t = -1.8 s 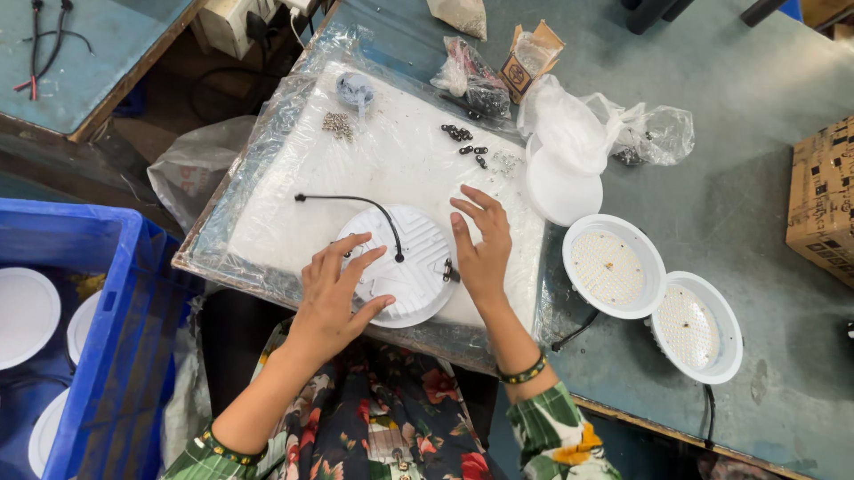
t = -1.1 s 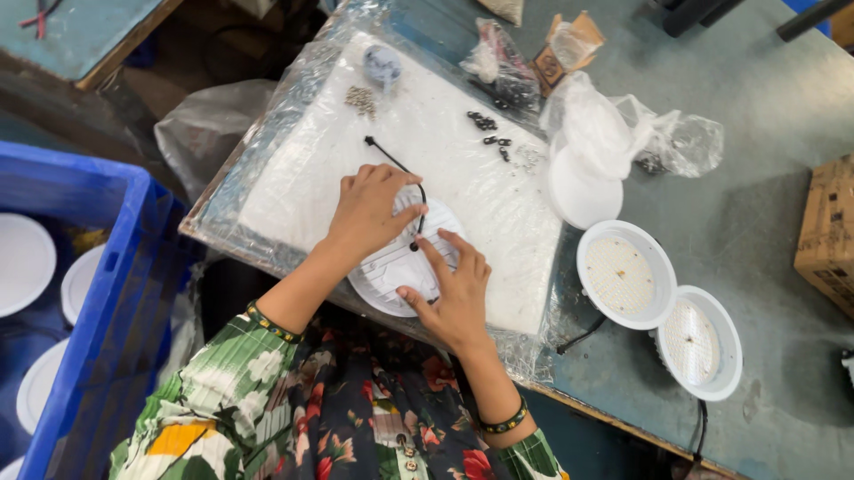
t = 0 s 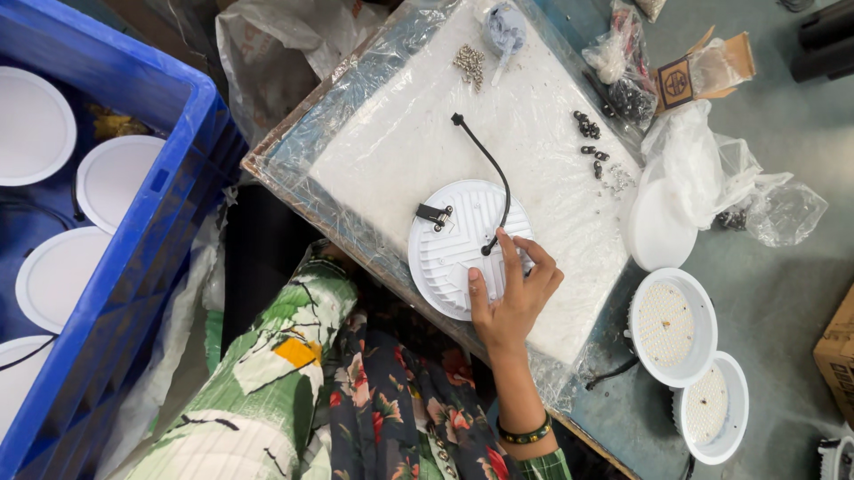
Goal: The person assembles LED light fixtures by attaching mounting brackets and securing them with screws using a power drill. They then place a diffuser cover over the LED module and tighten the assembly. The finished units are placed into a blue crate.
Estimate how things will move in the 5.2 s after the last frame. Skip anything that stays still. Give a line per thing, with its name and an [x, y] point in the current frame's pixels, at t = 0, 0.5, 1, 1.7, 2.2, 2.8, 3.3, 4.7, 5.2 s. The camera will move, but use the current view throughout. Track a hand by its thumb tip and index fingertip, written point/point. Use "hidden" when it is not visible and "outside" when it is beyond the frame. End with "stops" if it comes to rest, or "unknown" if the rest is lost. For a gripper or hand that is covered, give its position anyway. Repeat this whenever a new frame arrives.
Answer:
round white LED fixture with black cable: [471, 249] [472, 249] [469, 244] [453, 238] [442, 234] [439, 240] [448, 242] [441, 235] [440, 236]
left hand: [413, 195]/[418, 157] [392, 247]/[391, 209] [391, 247]/[391, 207] [428, 189]/[426, 170] [502, 188]/[499, 170] [513, 178]/[490, 155] [575, 132]/[587, 130] [527, 156]/[543, 151] [500, 147]/[513, 155]
right hand: [471, 267]/[501, 233] [473, 266]/[502, 233] [470, 260]/[499, 229] [461, 249]/[509, 217] [460, 251]/[489, 219] [456, 252]/[477, 231] stops

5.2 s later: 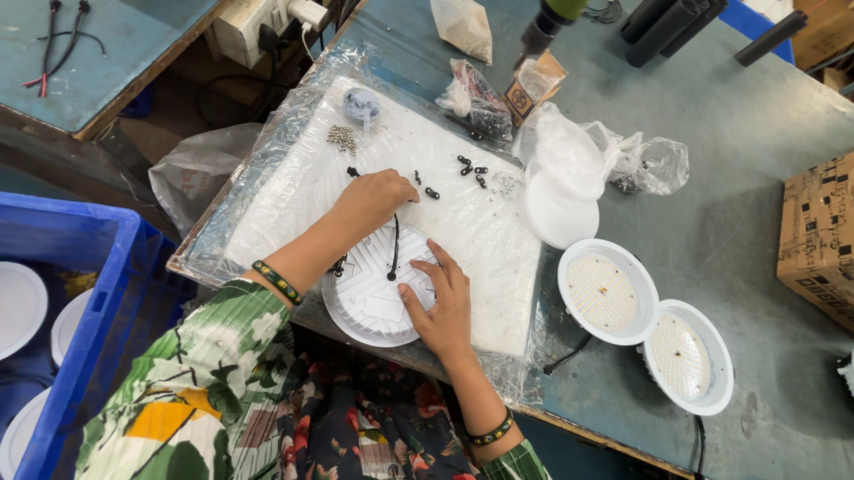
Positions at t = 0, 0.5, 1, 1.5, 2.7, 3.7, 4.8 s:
small black cable clamp: hidden hidden [386, 256] [364, 233] hidden hidden [391, 239]
left hand: [407, 193]/[421, 196] [414, 194]/[414, 199] [383, 258]/[388, 248] [363, 240]/[374, 231] [385, 276]/[387, 272] [393, 277]/[399, 268] [408, 258]/[394, 246]

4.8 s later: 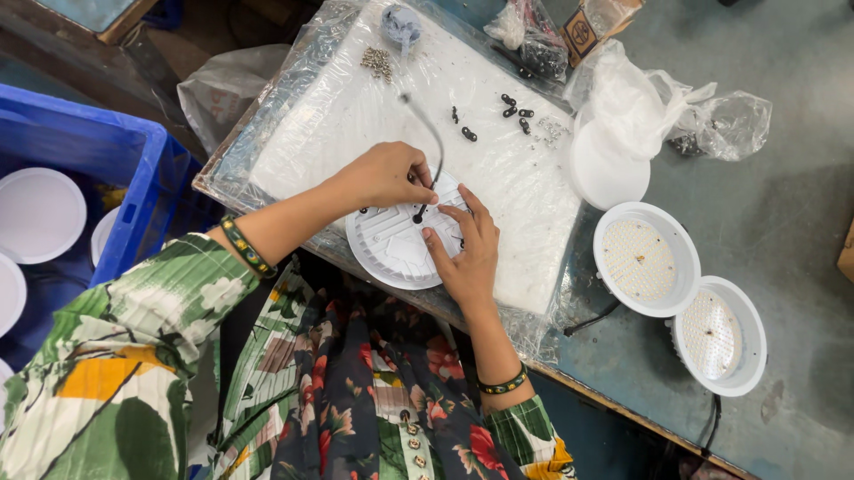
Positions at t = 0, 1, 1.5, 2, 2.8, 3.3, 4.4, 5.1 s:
small black cable clamp: [419, 183] [429, 197] [434, 204] [413, 198] [418, 210] [422, 217] [428, 218] [430, 210]
left hand: [435, 204]/[422, 190] [433, 219]/[437, 211] [426, 223]/[429, 213] [402, 205]/[417, 192] [424, 218]/[427, 215] [416, 216]/[420, 214] [419, 212]/[423, 211] [425, 210]/[426, 207]

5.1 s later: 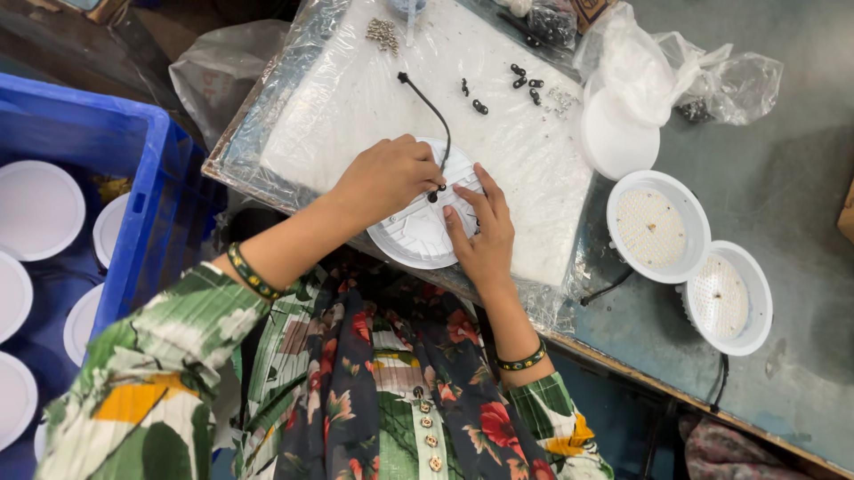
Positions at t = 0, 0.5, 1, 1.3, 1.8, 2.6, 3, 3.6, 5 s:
green electric screwdriver: hidden hidden hidden [673, 39] [601, 112] [596, 108] [590, 109] [604, 83] [650, 74]
small black cable clamp: [439, 188] [440, 188] [433, 189] [439, 196] [442, 199] stops
left hand: [434, 188]/[435, 185] [430, 182]/[431, 188] [427, 194]/[427, 187] [429, 203]/[430, 195] [432, 207]/[434, 199] [439, 209]/[439, 202] [438, 206]/[438, 199] [439, 198]/[440, 191] [439, 206]/[433, 198]
right hand: [448, 208]/[458, 189] [499, 157]/[517, 132] unknown

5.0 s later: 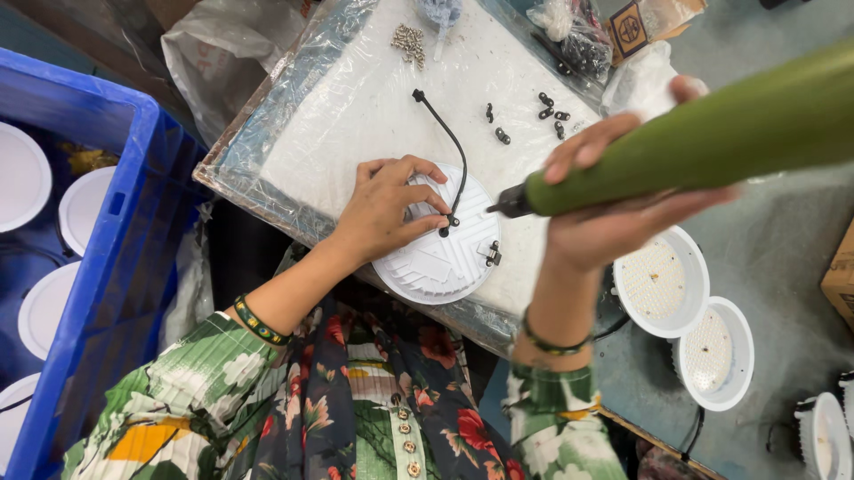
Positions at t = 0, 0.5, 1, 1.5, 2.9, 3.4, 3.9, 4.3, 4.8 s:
green electric screwdriver: [694, 144] [774, 126] [659, 136] [641, 136] [635, 161] [666, 179] [668, 176] [667, 192] [627, 140]
left hand: [443, 226]/[438, 217] [439, 222]/[435, 211] [444, 222]/[435, 213] [445, 224]/[438, 215] [447, 227]/[442, 217] [445, 247]/[451, 215] [448, 251]/[456, 219] [447, 253]/[454, 217] [442, 246]/[450, 207]
right hand: [736, 204]/[691, 86] outside/[825, 33] [715, 199]/[579, 151] [690, 192]/[567, 146] [661, 218]/[559, 162] [689, 232]/[592, 166] [689, 234]/[593, 163] [686, 246]/[600, 165] [657, 201]/[555, 151]

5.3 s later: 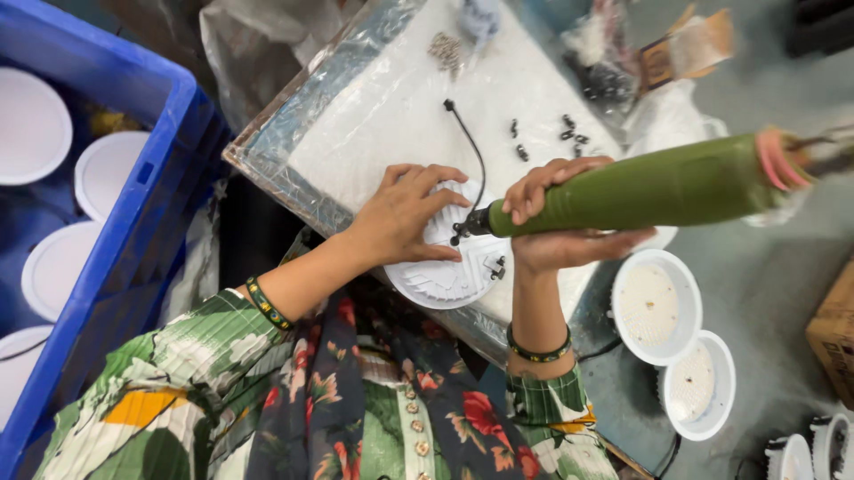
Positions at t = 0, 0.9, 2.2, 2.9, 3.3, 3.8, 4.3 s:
round white LED fixture with black cable: [443, 244] [440, 232] [442, 203] [455, 216] stops
green electric screwdriver: [634, 191] [844, 163] hidden [846, 135] hidden hidden hidden
left hand: [455, 260]/[462, 204] [407, 294]/[441, 235] [391, 174]/[408, 183] [369, 298]/[376, 265] [389, 229]/[386, 210] [384, 215]/[381, 200] [360, 263]/[360, 254]
right hand: [654, 247]/[565, 186] [751, 239]/[767, 186] [537, 267]/[544, 257] [530, 247]/[536, 244] stops

